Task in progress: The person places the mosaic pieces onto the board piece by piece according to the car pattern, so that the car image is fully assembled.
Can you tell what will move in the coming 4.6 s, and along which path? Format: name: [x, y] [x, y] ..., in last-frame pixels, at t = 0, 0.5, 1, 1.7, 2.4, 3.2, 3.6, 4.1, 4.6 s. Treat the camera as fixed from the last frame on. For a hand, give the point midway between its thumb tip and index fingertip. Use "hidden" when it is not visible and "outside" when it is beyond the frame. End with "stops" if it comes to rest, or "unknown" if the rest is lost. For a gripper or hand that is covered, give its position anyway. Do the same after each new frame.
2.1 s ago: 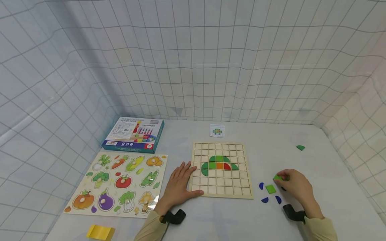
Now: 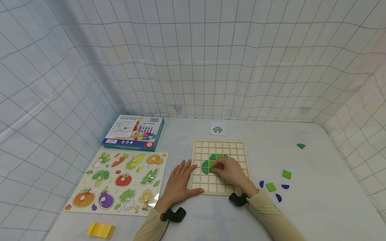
right hand: [207, 170] [206, 170] [206, 170] [213, 170] [253, 172] [266, 188] [264, 186] [264, 186] [263, 183]

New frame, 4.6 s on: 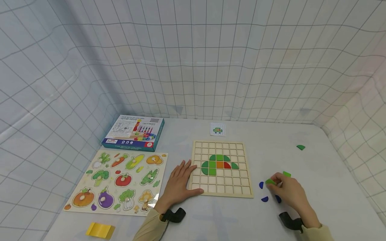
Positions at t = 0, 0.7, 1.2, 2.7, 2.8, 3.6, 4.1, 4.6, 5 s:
light green square tile: [270, 181] [243, 172] [224, 171] [220, 172] stops
right hand: [263, 184] [238, 172] [220, 173] [215, 171] [215, 171] [219, 175] [246, 170] [275, 172] [277, 177]

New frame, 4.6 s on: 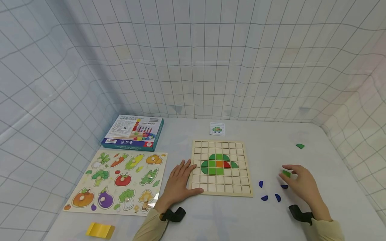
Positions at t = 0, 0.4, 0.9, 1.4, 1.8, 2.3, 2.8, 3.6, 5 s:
light green square tile: [286, 174] [286, 175] [282, 174] [279, 174] [277, 173] [273, 171] [246, 169] [227, 171] [227, 171]
right hand: [274, 171] [277, 176] [277, 175] [272, 175] [270, 174] [264, 172] [239, 171] [222, 172] [222, 172]

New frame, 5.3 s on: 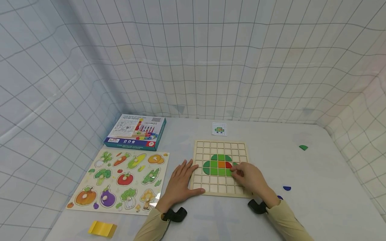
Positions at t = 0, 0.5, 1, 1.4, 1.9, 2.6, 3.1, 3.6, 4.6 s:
dark green quarter-circle tile: [303, 147] [303, 147] [304, 147] [304, 148] [301, 149] [297, 158] [297, 159] [271, 163] [237, 173]
right hand: [225, 173] [235, 173] [286, 148] [298, 145] [295, 150] [292, 161] [289, 159] [265, 162] [233, 172]

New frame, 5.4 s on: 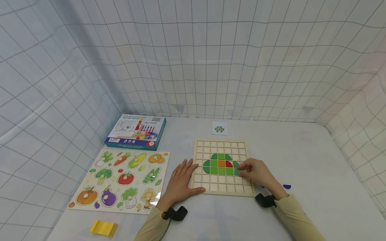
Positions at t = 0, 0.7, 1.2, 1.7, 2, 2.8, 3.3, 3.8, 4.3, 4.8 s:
blue semicircle tile: [263, 184] [263, 184] [263, 184] [263, 184] [262, 183] [263, 180] [263, 182] [259, 180] [227, 176] [213, 177]
right hand: [232, 172] [233, 172] [256, 167] [257, 180] [255, 182] [255, 182] [257, 182] [252, 182] [221, 179] [207, 178]

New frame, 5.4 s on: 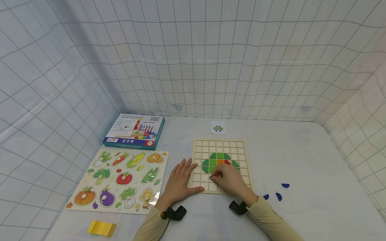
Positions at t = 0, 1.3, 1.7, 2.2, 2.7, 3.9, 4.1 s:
blue semicircle tile: [266, 197] [266, 197] [266, 197] [266, 197] [264, 195] [249, 183] [237, 179]
right hand: [205, 178] [221, 181] [249, 185] [259, 199] [258, 196] [242, 185] [230, 182]

